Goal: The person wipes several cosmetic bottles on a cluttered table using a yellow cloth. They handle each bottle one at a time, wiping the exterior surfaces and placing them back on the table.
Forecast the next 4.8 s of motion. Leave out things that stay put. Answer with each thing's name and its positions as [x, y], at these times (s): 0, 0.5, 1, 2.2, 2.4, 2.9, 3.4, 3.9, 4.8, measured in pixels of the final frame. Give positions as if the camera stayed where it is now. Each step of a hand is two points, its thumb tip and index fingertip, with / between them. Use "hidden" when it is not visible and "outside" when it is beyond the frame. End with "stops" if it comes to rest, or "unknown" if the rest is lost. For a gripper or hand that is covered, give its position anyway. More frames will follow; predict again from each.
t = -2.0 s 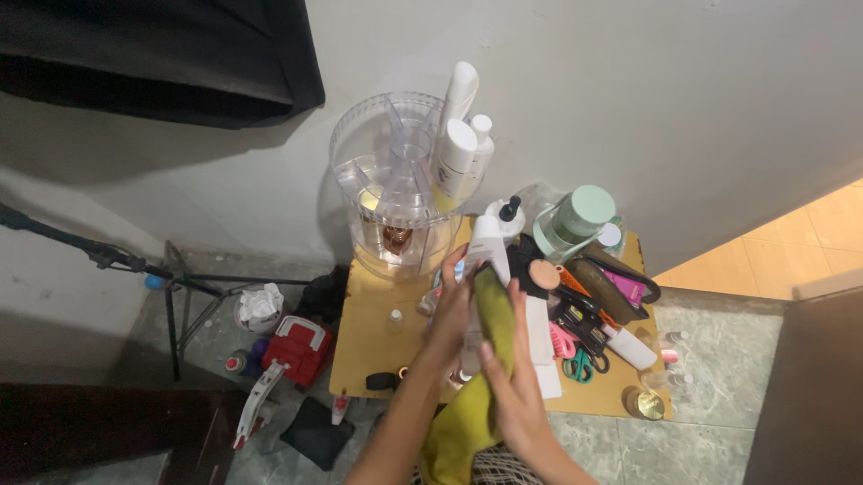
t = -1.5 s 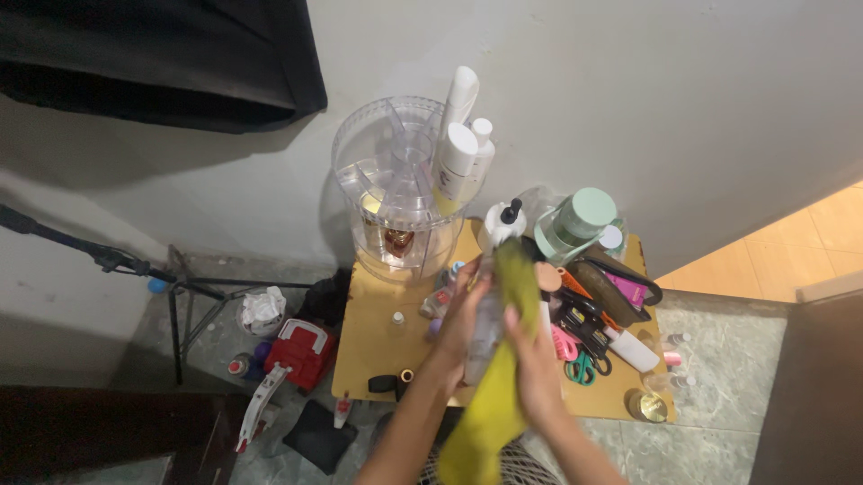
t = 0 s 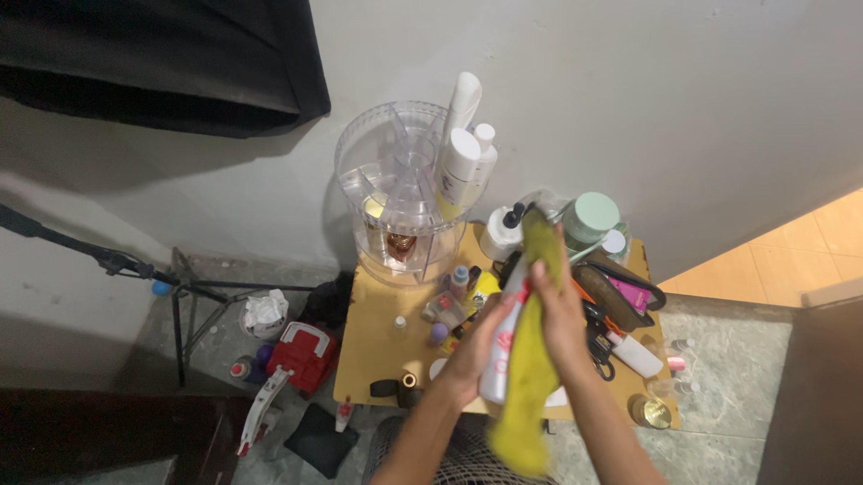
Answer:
white bottle with red flower label: [507, 330] [497, 321] [489, 291] [495, 317] [517, 316] [515, 314] [523, 288] [519, 282] hidden
yellow cloth: [531, 348] [508, 355] [486, 361] [497, 365] [544, 343] [537, 333] [531, 325] [521, 349] [522, 354]
left hand: [506, 298]/[526, 299] [491, 293]/[509, 283] [470, 278]/[499, 277] [495, 291]/[519, 292] [512, 298]/[530, 287] [509, 291]/[519, 275] [509, 273]/[539, 289] [491, 270]/[518, 259] [514, 302]/[530, 278]
right hand: [540, 269]/[559, 236] [508, 312]/[537, 259] [486, 354]/[494, 302] [510, 310]/[518, 274] [554, 254]/[544, 247] [547, 259]/[569, 227] [484, 344]/[506, 333] [545, 287]/[546, 274] [528, 272]/[556, 238]

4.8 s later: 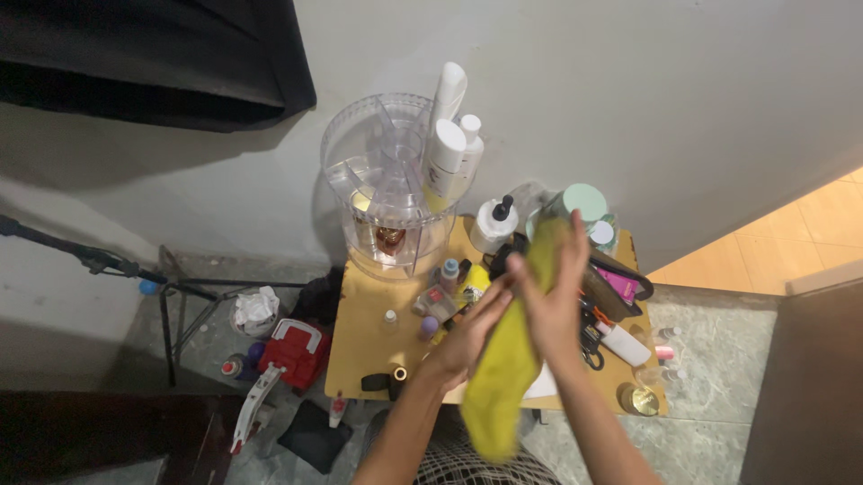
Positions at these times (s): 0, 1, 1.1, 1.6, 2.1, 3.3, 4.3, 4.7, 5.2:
white bottle with red flower label: hidden [497, 316] [504, 320] [486, 321] [490, 309] [486, 324] [496, 296] [494, 325] [492, 302]
yellow cloth: [512, 345] [520, 340] [536, 342] [504, 342] [486, 346] [494, 348] [459, 357] [512, 357] [478, 345]
left hand: [504, 294]/[521, 270] [490, 288]/[520, 275] [492, 291]/[521, 275] [477, 294]/[511, 290] [470, 293]/[508, 289] [479, 298]/[506, 291] [469, 294]/[500, 288] [495, 304]/[520, 269] [484, 274]/[508, 256]
right hand: [518, 264]/[546, 230] [521, 256]/[553, 203] [537, 233]/[565, 190] [508, 269]/[539, 222] [481, 300]/[485, 259] [495, 292]/[514, 248] [442, 346]/[454, 295] [537, 257]/[549, 235] [482, 295]/[498, 247]

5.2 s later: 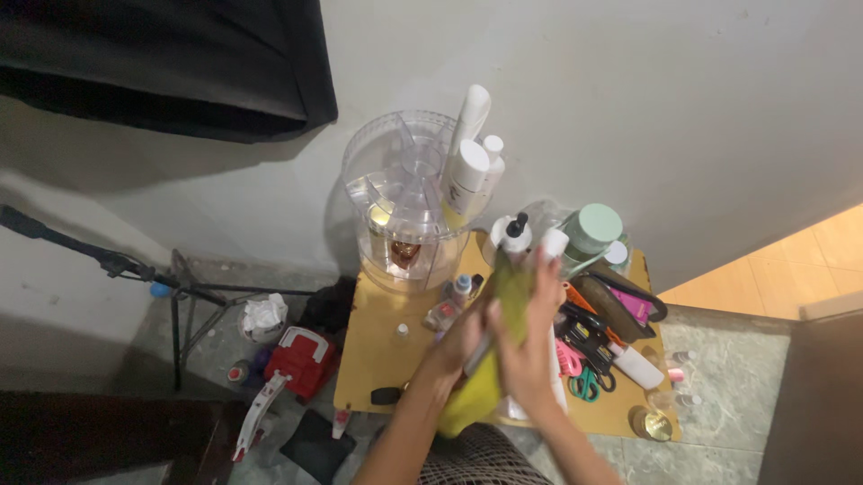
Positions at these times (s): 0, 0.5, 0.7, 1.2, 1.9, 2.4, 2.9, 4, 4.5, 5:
white bottle with red flower label: [504, 313] [485, 308] [497, 327] [498, 282] [490, 334] [477, 285] [488, 306] [501, 343] [510, 337] [500, 304]
yellow cloth: [491, 356] [499, 389] [521, 357] [471, 353] [493, 376] [482, 363] [513, 376] [540, 347] [535, 358] [514, 353]
left hand: [495, 284]/[518, 266] [488, 296]/[495, 274] [491, 300]/[508, 279] [472, 287]/[493, 269] [485, 293]/[515, 284] [462, 273]/[489, 274] [471, 281]/[496, 271] [495, 303]/[523, 311] [503, 312]/[531, 335] [475, 302]/[500, 334]
right hand: [496, 305]/[512, 258] [504, 326]/[508, 293] [515, 281]/[535, 235] [459, 338]/[469, 283] [497, 310]/[518, 266] [481, 359]/[487, 304] [511, 323]/[522, 279] [531, 275]/[541, 252] [556, 266]/[536, 276] [525, 274]/[514, 267]

